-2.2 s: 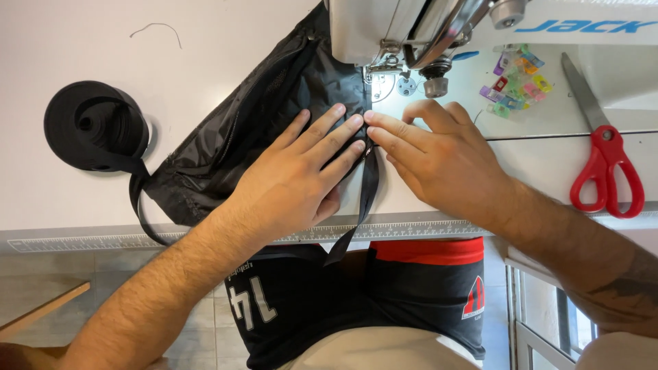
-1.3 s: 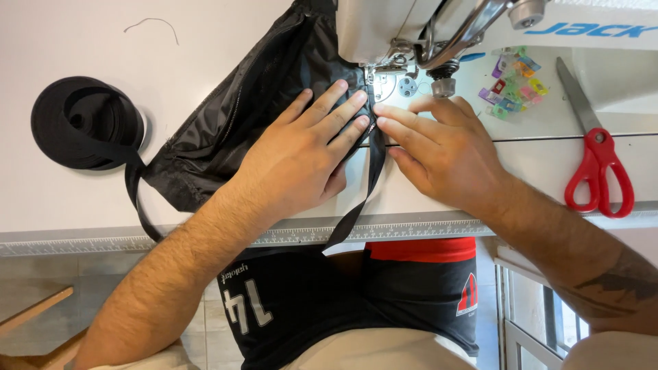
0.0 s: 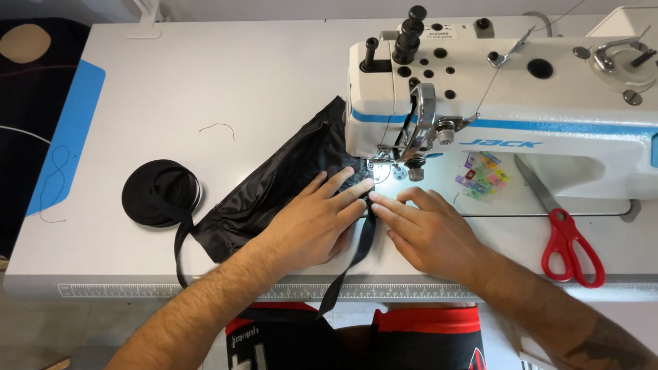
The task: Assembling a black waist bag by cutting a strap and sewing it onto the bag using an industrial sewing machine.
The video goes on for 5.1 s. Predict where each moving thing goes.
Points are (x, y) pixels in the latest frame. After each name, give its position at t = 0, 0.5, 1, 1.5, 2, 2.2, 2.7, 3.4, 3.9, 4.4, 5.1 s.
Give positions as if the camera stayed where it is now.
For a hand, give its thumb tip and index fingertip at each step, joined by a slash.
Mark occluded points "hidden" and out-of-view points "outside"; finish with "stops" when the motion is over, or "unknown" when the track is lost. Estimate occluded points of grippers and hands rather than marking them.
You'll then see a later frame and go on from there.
black waist bag: (286, 180) (285, 178) (285, 169) (284, 163) (286, 160) (288, 163) (292, 167) (305, 181) (311, 180) (308, 183) (300, 174)
black webbing strap: (366, 236) (364, 237) (362, 229) (362, 222) (364, 223) (375, 232) (368, 249) (367, 241) (357, 245) (353, 243) (353, 240)
left hand: (347, 231)/(364, 207) (348, 230)/(357, 197) (346, 220)/(355, 189) (347, 213)/(356, 183) (323, 231)/(347, 185) (279, 246)/(324, 207) (313, 225)/(328, 213) (332, 236)/(336, 228) (322, 238)/(344, 225) (327, 243)/(331, 240) (356, 232)/(349, 208)
right hand: (390, 228)/(371, 207) (389, 223)/(367, 203) (386, 216)/(368, 195) (382, 212)/(367, 187) (385, 215)/(367, 200) (384, 219)/(371, 210) (380, 228)/(367, 217) (369, 234)/(370, 225) (367, 246)/(361, 242) (386, 216)/(376, 199) (385, 216)/(370, 191)

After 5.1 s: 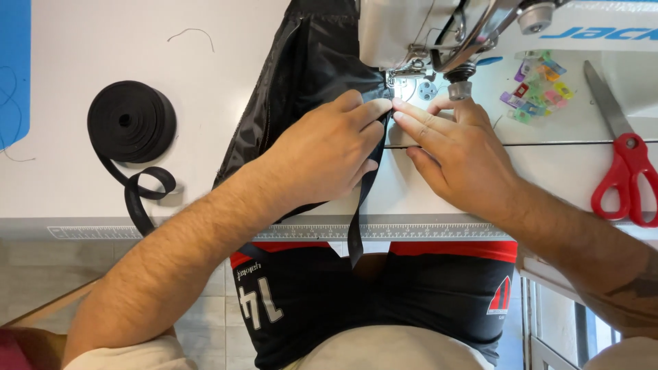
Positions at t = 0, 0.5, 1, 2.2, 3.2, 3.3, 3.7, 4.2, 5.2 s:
black waist bag: (303, 92) (304, 91) (302, 87) (312, 95) (307, 94) (306, 94) (303, 94) (307, 107) (328, 123)
black webbing strap: (370, 175) (370, 168) (369, 171) (368, 172) (367, 172) (367, 172) (374, 167) (373, 180) (391, 197)
left hand: (375, 166)/(367, 136) (362, 148)/(361, 133) (355, 138)/(353, 145) (361, 152)/(373, 125) (360, 146)/(370, 120) (361, 146)/(371, 120) (365, 145)/(374, 115) (338, 193)/(349, 157) (370, 183)/(373, 187)
right hand: (411, 145)/(394, 113) (415, 137)/(398, 106) (408, 146)/(388, 109) (401, 153)/(390, 116) (400, 151)/(389, 112) (400, 152)/(389, 112) (400, 151)/(390, 110) (395, 160)/(378, 161) (384, 252)/(388, 232)

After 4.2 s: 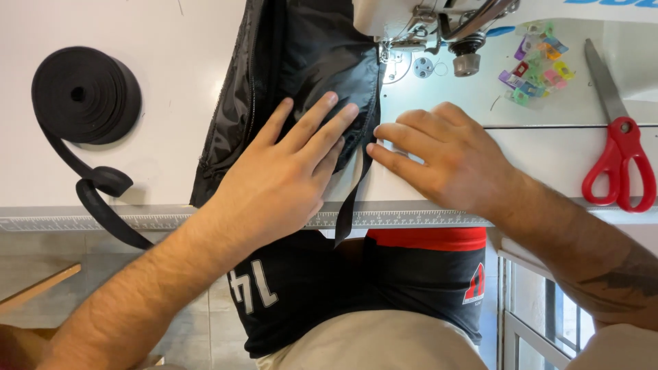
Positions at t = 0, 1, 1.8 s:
black waist bag: (293, 82) (317, 100) (316, 104)
black webbing strap: (365, 164) (383, 182) (386, 177)
left hand: (327, 178)/(339, 139) (363, 167)/(365, 172) (374, 172)/(377, 150)
right hand: (390, 143)/(371, 143) (376, 241)/(380, 220) (404, 150)/(389, 123)

